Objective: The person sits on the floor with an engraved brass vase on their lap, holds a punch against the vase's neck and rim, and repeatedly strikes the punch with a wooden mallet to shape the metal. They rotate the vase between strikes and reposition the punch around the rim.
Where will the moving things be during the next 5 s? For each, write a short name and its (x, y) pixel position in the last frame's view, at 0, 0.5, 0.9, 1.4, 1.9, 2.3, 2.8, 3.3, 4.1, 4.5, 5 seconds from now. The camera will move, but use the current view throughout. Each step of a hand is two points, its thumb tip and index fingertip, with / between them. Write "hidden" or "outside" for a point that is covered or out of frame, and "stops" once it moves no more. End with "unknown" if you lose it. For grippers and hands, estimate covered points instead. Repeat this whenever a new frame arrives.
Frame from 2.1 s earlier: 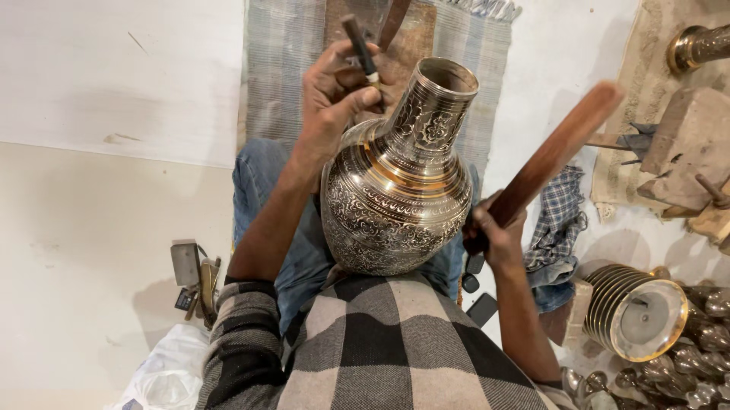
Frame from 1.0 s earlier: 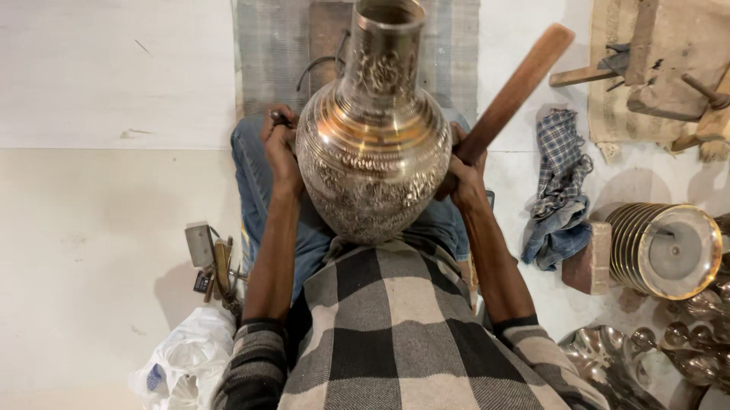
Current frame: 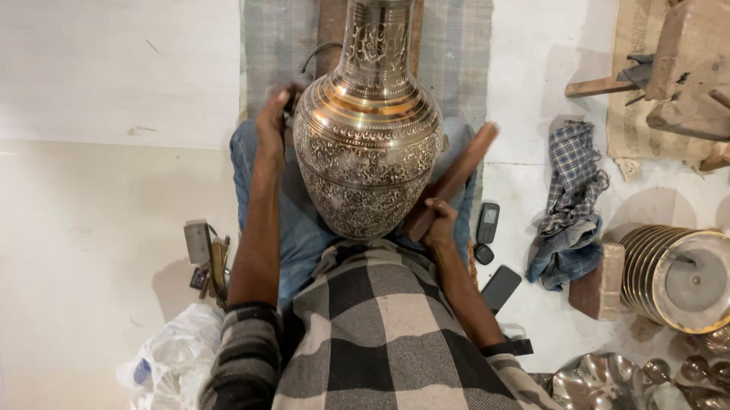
engraved brass vase: (367, 131) (369, 157) (364, 185) (369, 151) (367, 153) (377, 164) (371, 184) (379, 204) (366, 157) (362, 153) (374, 156)
black-handled metal punch: (292, 96) (306, 96) hidden hidden hidden (346, 81) (322, 117) (318, 151) hidden hidden hidden
flat wooden mallet stick: (454, 179) (441, 199) (425, 226) (430, 188) (447, 200) (454, 175) (474, 111) (460, 127) (488, 176) (473, 173) (473, 193)
left hand: (288, 66)/(310, 59) (299, 84)/(324, 51) (290, 137)/(309, 105) (299, 102)/(312, 84) (343, 43)/(359, 63) (351, 111)/(351, 87) (324, 190)/(333, 115) (330, 228)/(333, 144) (292, 118)/(336, 114) (278, 133)/(312, 141) (293, 146)/(307, 134)
right hand: (429, 175)/(415, 169) (433, 189)/(413, 177) (428, 207)/(397, 173) (430, 186)/(396, 165) (428, 207)/(414, 174) (441, 190)/(416, 161) (460, 121)/(412, 108) (459, 164)/(418, 154) (481, 178)/(452, 156) (468, 178)/(433, 150) (478, 186)/(451, 165)

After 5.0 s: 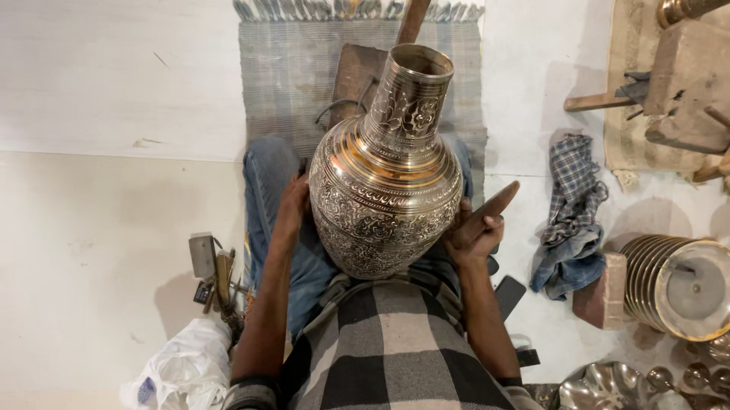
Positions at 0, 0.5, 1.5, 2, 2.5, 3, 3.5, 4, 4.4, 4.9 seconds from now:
engraved brass vase: (387, 177) (389, 173) (410, 200) (424, 189) (418, 190) (421, 186) (410, 171) (389, 181) stops
black-handled metal punch: hidden hidden (465, 92) (459, 85) (477, 84) (467, 90) (373, 64) (404, 90) (415, 102) (419, 93)
flat wooden mallet stick: (485, 213) (461, 236) (495, 164) (499, 123) (553, 114) (543, 96) (525, 134) (525, 170) (557, 110) (524, 75)
left hand: (307, 166)/(319, 155) (378, 83)/(377, 93) (453, 109)/(463, 78) (411, 102)/(464, 72) (417, 104)/(463, 70) (419, 102)/(466, 69) (389, 89)/(371, 39) (403, 106)/(402, 73) (397, 106)/(408, 85) (394, 112)/(409, 81)
right hand: (489, 207)/(463, 186) (417, 286)/(421, 280) (470, 208)/(486, 210) (494, 175)/(510, 167) (565, 154)/(578, 145) (582, 129)/(590, 120) (491, 181)/(501, 181) (482, 227)/(490, 219) (558, 186)/(569, 160) (553, 135)/(539, 84)

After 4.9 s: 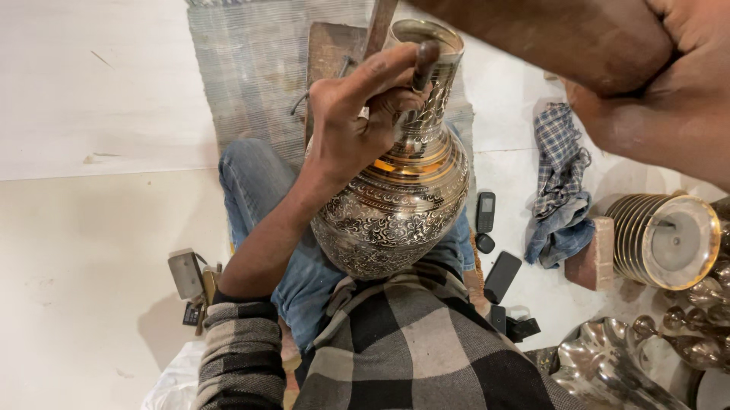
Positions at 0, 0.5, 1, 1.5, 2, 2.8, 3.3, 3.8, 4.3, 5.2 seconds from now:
black-handled metal punch: (423, 68) (424, 69) (424, 81) (432, 66) (435, 66) (442, 69) (428, 77) (423, 70) (427, 69) (426, 77)
flat wooden mallet stick: (547, 36) (587, 30) (452, 34) (550, 24) (622, 32) (620, 43) (555, 46) (637, 51) (625, 55) (599, 63)
left hand: (392, 93)/(414, 54) (415, 89)/(415, 49) (406, 84)/(418, 48) (407, 87)/(419, 46) (407, 86)/(422, 47) (402, 85)/(427, 53) (403, 89)/(416, 58) (406, 88)/(413, 51) (405, 86)/(414, 52) (389, 78)/(418, 56)
right hand: (582, 102)/(565, 46) (578, 90)/(569, 54) (579, 100)/(558, 44) (579, 89)/(557, 41) (566, 83)/(556, 44) (566, 85)/(569, 65) (572, 110)/(579, 87) (582, 82)/(589, 81) (553, 83)/(540, 59) (612, 121)/(604, 87)

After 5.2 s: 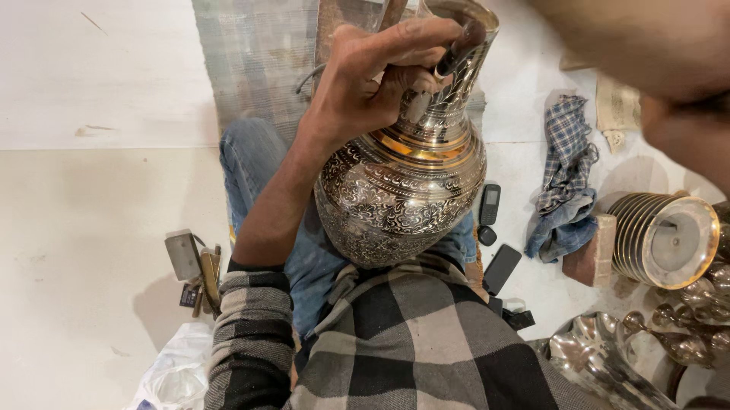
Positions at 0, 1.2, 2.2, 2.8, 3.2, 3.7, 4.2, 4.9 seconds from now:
black-handled metal punch: (456, 52) (457, 60) (453, 65) (451, 60) (459, 50) (454, 56) (454, 43) (441, 49)
flat wooden mallet stick: (639, 46) (705, 47) (599, 50) (594, 52) (633, 43) (569, 28) (685, 12) (498, 0)
left hand: (415, 53)/(451, 28) (424, 62)/(454, 34) (403, 52)/(451, 28) (414, 54)/(450, 28) (423, 56)/(449, 29) (421, 54)/(452, 22) (416, 51)/(444, 24) (412, 47)/(436, 17)
right hand: (646, 109)/(641, 72) (632, 88)/(636, 83) (644, 113)/(657, 105) (655, 109)/(672, 105) (664, 115)/(679, 88) (651, 106)/(667, 93) (596, 85)/(607, 45) (603, 80)/(602, 27)

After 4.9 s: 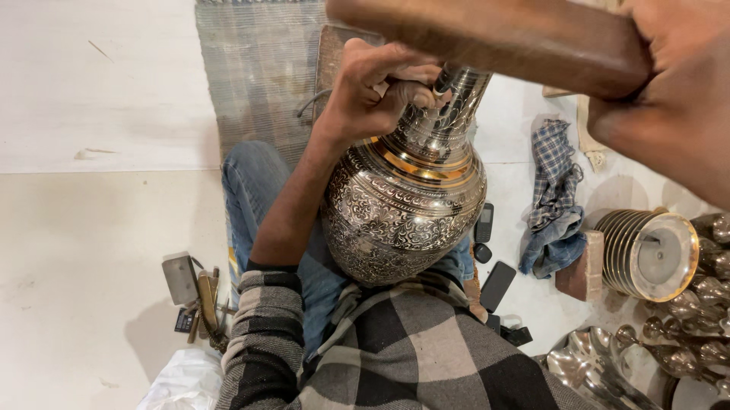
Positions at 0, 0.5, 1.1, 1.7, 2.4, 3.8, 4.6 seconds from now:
black-handled metal punch: (445, 81) (448, 68) (447, 68) (442, 80) (432, 45) (441, 52) (437, 50)
flat wooden mallet stick: (496, 40) (621, 39) (586, 34) (489, 39) (599, 67) (532, 8) (536, 5)
left hand: (417, 79)/(441, 53) (424, 82)/(439, 53) (418, 73)/(441, 48) (427, 81)/(439, 54) (429, 66)/(433, 21) (428, 71)/(441, 41) (425, 74)/(438, 51)
right hand: (593, 109)/(589, 63) (591, 94)/(571, 45) (592, 88)/(584, 48) (592, 93)/(568, 45) (551, 152)/(562, 112) (598, 70)/(581, 36) (591, 54)/(585, 39)

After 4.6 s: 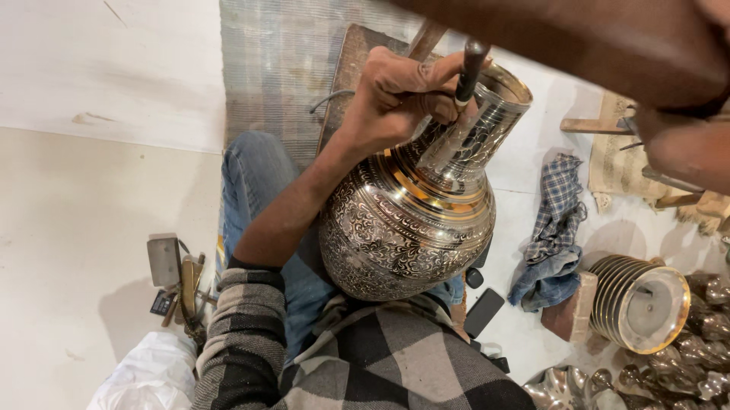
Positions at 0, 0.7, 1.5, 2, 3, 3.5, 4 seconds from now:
black-handled metal punch: (469, 75) (464, 82) (468, 54) (483, 95) (476, 93) (482, 85) (483, 84)
flat wooden mallet stick: (576, 43) (522, 43) (677, 65) (597, 147) (643, 106) (682, 101) (647, 99)
left hand: (451, 96)/(471, 77) (449, 94)/(467, 80) (456, 99)/(468, 85) (462, 106)/(476, 73) (459, 103)/(483, 74) (474, 99)/(497, 67) (467, 97)/(490, 70)
right hand: (623, 105)/(620, 88) (639, 148)/(613, 94) (618, 105)/(629, 80) (563, 217)/(580, 183) (589, 169)/(608, 139) (606, 160)/(626, 131) (612, 152)/(630, 129)

